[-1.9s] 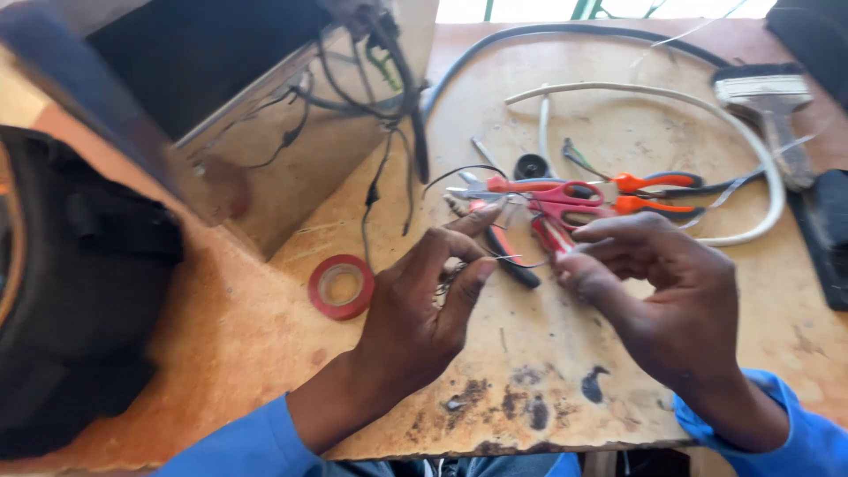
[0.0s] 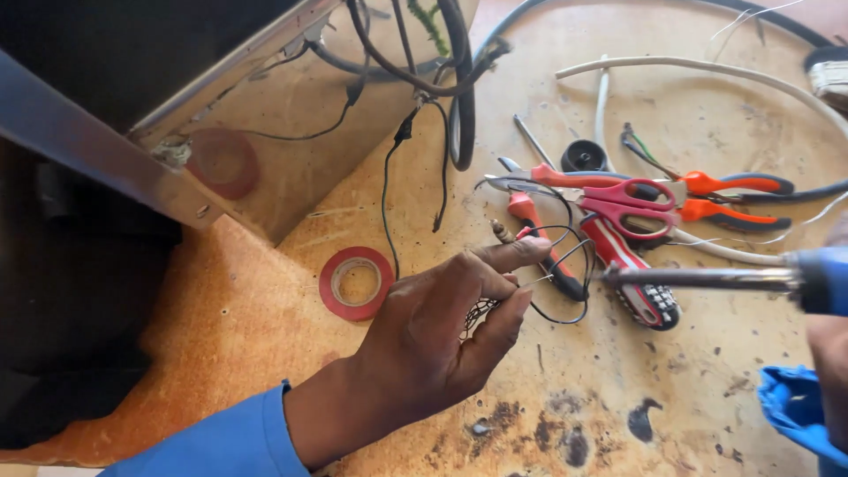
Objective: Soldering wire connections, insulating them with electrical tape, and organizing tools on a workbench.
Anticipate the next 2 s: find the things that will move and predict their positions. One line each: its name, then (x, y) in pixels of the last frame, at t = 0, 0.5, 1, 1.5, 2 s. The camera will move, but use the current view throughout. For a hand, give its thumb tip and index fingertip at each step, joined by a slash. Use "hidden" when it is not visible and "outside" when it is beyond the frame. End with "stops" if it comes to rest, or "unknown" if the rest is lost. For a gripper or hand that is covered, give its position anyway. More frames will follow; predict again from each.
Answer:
thin black wire with metal connector: (554, 238) (532, 213) stops
tangled bundle of solder wire: (480, 313) (456, 297) stops
left hand: (525, 302)/(502, 303) (500, 269)/(486, 275) stops

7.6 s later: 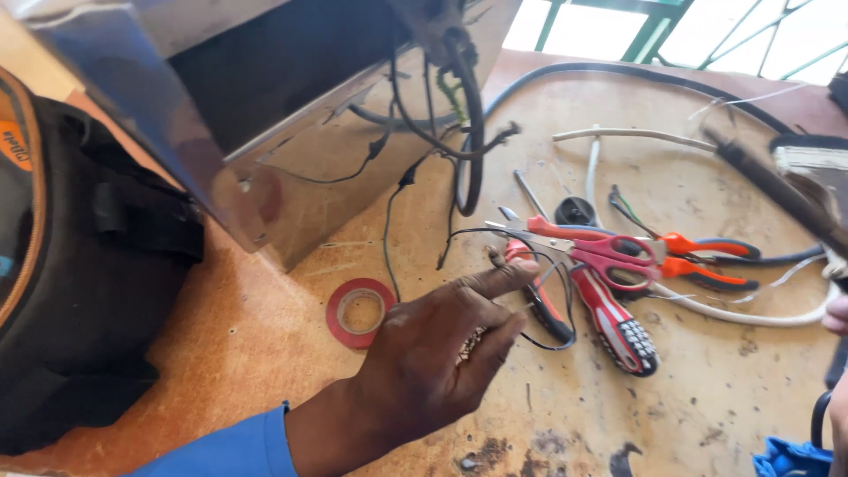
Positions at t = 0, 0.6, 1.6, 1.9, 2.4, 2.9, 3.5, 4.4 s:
thin black wire with metal connector: (537, 265) (780, 363) (723, 350) (607, 331) (571, 258) (561, 277) (519, 286) (523, 300)
tangled bundle of solder wire: (469, 344) hidden (583, 407) (529, 395) (516, 379) (506, 368) stops
left hand: (518, 325)/(505, 328) (783, 334)/(750, 345) (658, 405)/(632, 395) (595, 392)/(578, 377) (519, 347)/(503, 346) (535, 311)/(548, 298) (513, 299)/(526, 300) (502, 304)/(498, 292)

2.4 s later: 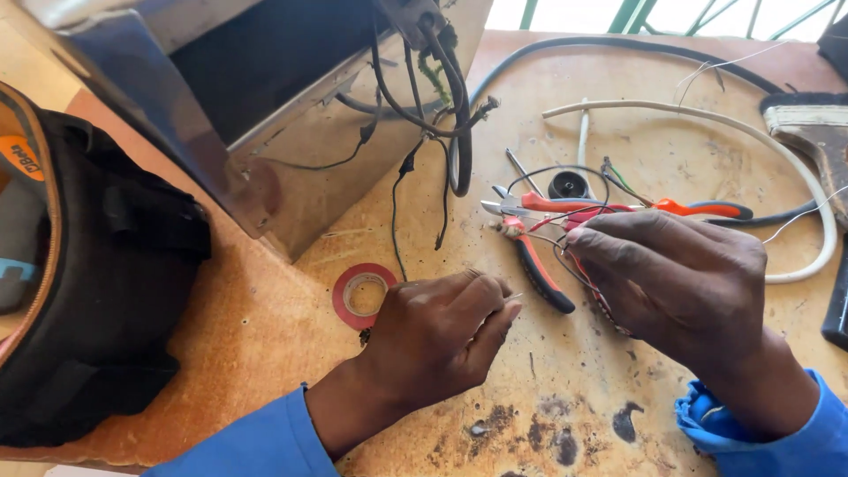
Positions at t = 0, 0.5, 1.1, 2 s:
thin black wire with metal connector: (556, 219) (549, 238) (511, 251) (516, 264)
left hand: (513, 307)/(498, 307) (526, 271)/(539, 259) (506, 264)/(518, 264) (497, 271)/(493, 260)
right hand: (575, 253)/(573, 245) (557, 280)/(559, 271) (527, 305)/(519, 281) (519, 305)/(521, 294)

